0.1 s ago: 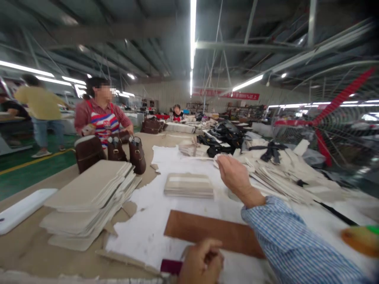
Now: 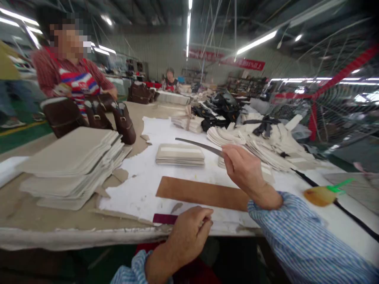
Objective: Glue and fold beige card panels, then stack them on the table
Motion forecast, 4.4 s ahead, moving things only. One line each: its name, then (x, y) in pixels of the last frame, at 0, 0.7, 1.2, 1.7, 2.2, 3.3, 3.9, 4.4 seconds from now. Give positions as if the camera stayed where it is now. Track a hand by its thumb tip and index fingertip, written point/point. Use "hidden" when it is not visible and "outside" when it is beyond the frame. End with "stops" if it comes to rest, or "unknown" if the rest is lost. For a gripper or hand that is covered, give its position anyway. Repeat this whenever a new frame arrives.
beige card panel with white strips: (204, 147) (210, 206) (210, 211) stops
glue bottle with green nozzle: (320, 196) (320, 196) (320, 196) (308, 187) (297, 180) (225, 182) (206, 185) (201, 186)
left hand: (209, 224)/(214, 220) (216, 232)/(220, 225) (209, 219)/(206, 205) unknown
right hand: (223, 156)/(219, 156) (236, 226)/(228, 219) unknown

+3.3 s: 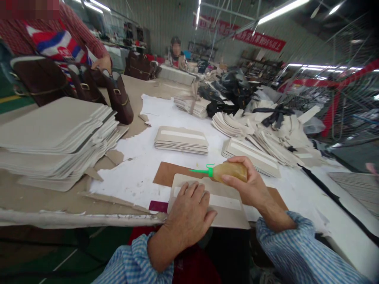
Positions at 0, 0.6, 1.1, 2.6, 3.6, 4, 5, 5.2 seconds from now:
glue bottle with green nozzle: (228, 172) (207, 174) (203, 174) (210, 170) (226, 169) (235, 171) (273, 182) (278, 183)
right hand: (220, 176)/(229, 164) (202, 178)/(204, 170) (199, 176)/(198, 179) (202, 173)/(205, 171) (216, 175)/(219, 170) (227, 176)/(228, 171) (264, 187)/(266, 179) (269, 189)/(271, 181)

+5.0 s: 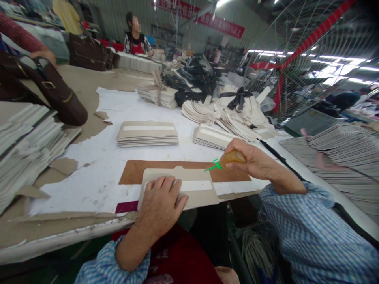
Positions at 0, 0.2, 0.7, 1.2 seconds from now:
glue bottle with green nozzle: (231, 159) (235, 159) (226, 159) (270, 161)
right hand: (226, 165)/(227, 158) (230, 166)/(231, 159) (221, 164)/(224, 153) (277, 155)/(273, 156)

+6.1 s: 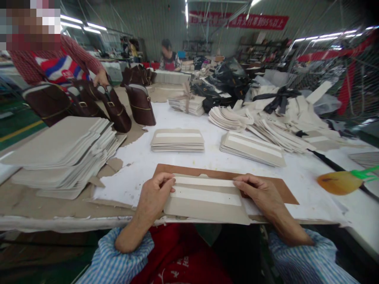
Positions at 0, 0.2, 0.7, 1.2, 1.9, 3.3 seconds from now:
left hand: (174, 179)/(174, 182) (172, 178)/(175, 180) (172, 179)/(171, 172) (171, 180)/(173, 173) (173, 177)/(174, 179) (195, 195)/(193, 183)
right hand: (234, 182)/(234, 185) (232, 181)/(231, 181) (231, 183)/(231, 182) (231, 183)/(231, 182) (232, 182)/(235, 182) (231, 185)/(224, 185)

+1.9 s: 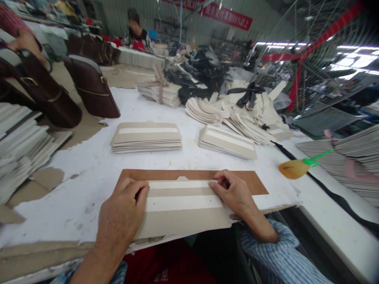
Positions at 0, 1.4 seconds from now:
narrow white strip: (179, 185) (189, 185)
left hand: (143, 187)/(146, 187) (173, 206)/(170, 191)
right hand: (212, 182)/(215, 181) (212, 188)/(205, 188)

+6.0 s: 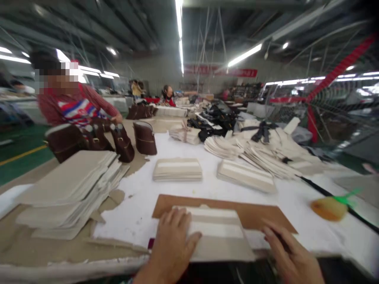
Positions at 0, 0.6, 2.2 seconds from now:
beige card panel with white strips: (208, 232) (203, 233) (246, 172)
narrow white strip: (208, 213) (203, 213) (247, 165)
left hand: (192, 233)/(189, 218) (172, 237)/(169, 217) (195, 239)/(197, 223)
right hand: (269, 234)/(264, 228) (239, 235)/(236, 222) (265, 174)/(273, 167)

